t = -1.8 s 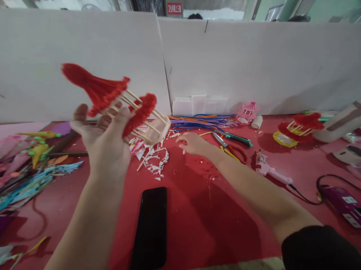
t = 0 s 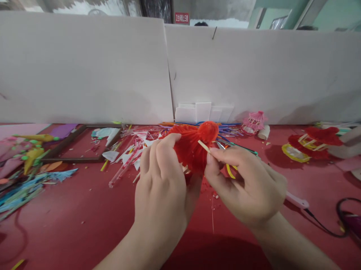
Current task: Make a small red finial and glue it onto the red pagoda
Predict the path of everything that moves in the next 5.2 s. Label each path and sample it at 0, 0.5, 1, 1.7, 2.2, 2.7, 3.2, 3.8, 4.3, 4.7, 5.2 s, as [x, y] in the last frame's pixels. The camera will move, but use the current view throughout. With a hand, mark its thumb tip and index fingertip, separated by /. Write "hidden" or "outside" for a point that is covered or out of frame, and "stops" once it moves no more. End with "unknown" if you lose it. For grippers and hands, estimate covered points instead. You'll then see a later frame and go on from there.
red pagoda with wooden posts and pale base: [193, 150] [195, 153] [196, 152] [199, 154] [205, 160] [209, 162] [212, 173] [214, 187] [217, 197] [220, 206] [223, 205]
short thin wooden stick: [205, 147] [210, 146] [214, 147] [220, 147] [229, 146] [233, 146] [232, 154] [226, 172] [232, 179] [236, 182] [243, 172]
left hand: [197, 168]/[188, 137] [203, 169]/[191, 137] [208, 172]/[190, 137] [207, 175]/[187, 138] [206, 178]/[196, 138] [212, 187]/[200, 137] [210, 198]/[205, 137] [212, 202]/[217, 142] [209, 205]/[221, 146] [209, 210]/[224, 153] [215, 218]/[226, 152]
right hand: [215, 155]/[207, 162] [221, 157]/[214, 160] [227, 154]/[218, 164] [231, 152]/[228, 165] [238, 156]/[231, 158] [244, 156]/[240, 162] [243, 162]/[247, 173] [240, 181]/[246, 184] [248, 180]/[245, 184] [255, 174]/[246, 179] unknown

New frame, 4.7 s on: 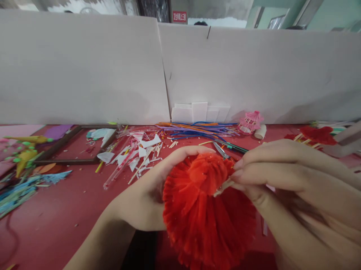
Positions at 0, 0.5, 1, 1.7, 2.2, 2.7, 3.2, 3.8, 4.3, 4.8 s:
red pagoda with wooden posts and pale base: [209, 210] [211, 210] [210, 195] [208, 169] [184, 145] [188, 147] stops
short thin wooden stick: [225, 186] [232, 176] [239, 166] [238, 129] [228, 130] [221, 130] [227, 158] [174, 179] [163, 174] [151, 168]
left hand: [199, 214]/[214, 157] [204, 223]/[215, 156] [204, 211]/[214, 151] [201, 178]/[205, 144] [183, 154]/[173, 129] [198, 161]/[174, 135] [214, 187]/[211, 187] [147, 161]/[149, 162] [135, 145]/[135, 145] [148, 141]/[151, 137]

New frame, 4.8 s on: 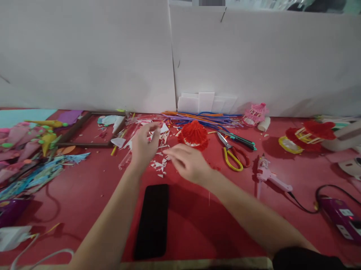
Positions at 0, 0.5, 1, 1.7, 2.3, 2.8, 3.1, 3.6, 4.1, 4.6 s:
left hand: [158, 129]/[159, 125] [198, 134]/[186, 119] [197, 134]/[188, 123] [198, 131]/[193, 124] [198, 131]/[193, 123] [197, 130]/[195, 130] [200, 130]/[195, 125] [196, 122]/[197, 120] [200, 122]/[198, 119] [194, 143]/[184, 127]
right hand: [171, 156]/[161, 152] [197, 124]/[186, 128] [196, 124]/[188, 125] [198, 124]/[190, 128] [194, 124]/[186, 125] [194, 125]/[184, 125] [197, 113]/[194, 113] [198, 120]/[196, 120] [201, 119]/[198, 120] [200, 142]/[199, 136]

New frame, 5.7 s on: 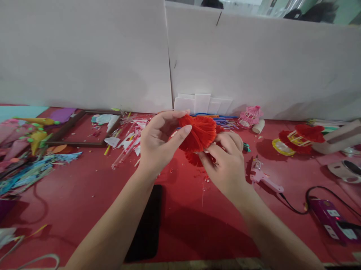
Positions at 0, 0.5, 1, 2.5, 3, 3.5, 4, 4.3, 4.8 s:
red pagoda with wooden posts and pale base: [198, 138] [198, 139] [202, 142] [204, 143] [201, 143] [192, 140] [194, 139] stops
left hand: [192, 129]/[186, 116] [192, 129]/[185, 115] [175, 116]/[176, 106] [197, 131]/[199, 134] [173, 115]/[167, 106] [172, 120]/[169, 118] [158, 130]/[162, 129] [158, 139]/[157, 133] [194, 151]/[182, 137]
right hand: [202, 148]/[202, 153] [201, 152]/[202, 156] [206, 148]/[205, 150] [206, 155]/[207, 160] [208, 150]/[206, 151] [201, 138]/[199, 138] [206, 137]/[205, 131] [215, 140]/[214, 136] [203, 141]/[201, 138]

